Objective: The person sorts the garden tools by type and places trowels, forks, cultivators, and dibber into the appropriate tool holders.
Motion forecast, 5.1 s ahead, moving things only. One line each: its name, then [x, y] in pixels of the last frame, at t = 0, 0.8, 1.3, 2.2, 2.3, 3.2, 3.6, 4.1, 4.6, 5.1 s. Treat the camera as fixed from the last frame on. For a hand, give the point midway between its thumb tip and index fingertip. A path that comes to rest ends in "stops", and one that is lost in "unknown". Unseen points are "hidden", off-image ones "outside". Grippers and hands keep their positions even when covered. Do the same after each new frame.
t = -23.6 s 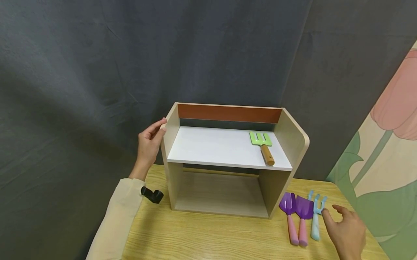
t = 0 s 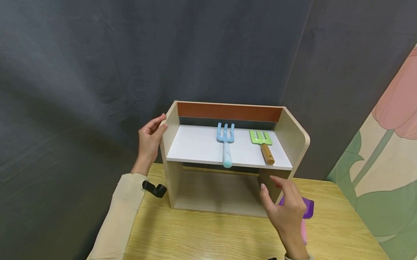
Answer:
right hand: [273, 182] [283, 189] [290, 193] [298, 204] [299, 204] [309, 214] [310, 217] [309, 220] [306, 225] [303, 230]

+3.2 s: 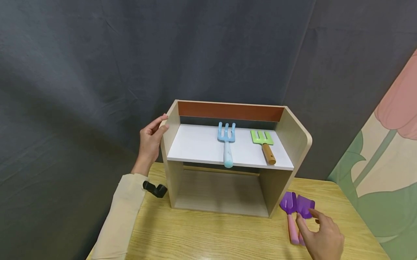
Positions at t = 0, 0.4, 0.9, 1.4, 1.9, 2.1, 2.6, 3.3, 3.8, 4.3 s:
right hand: [310, 215] [311, 217] [310, 221] [307, 226] [304, 230] [303, 231] [302, 231] [298, 232] [297, 233] [294, 234]

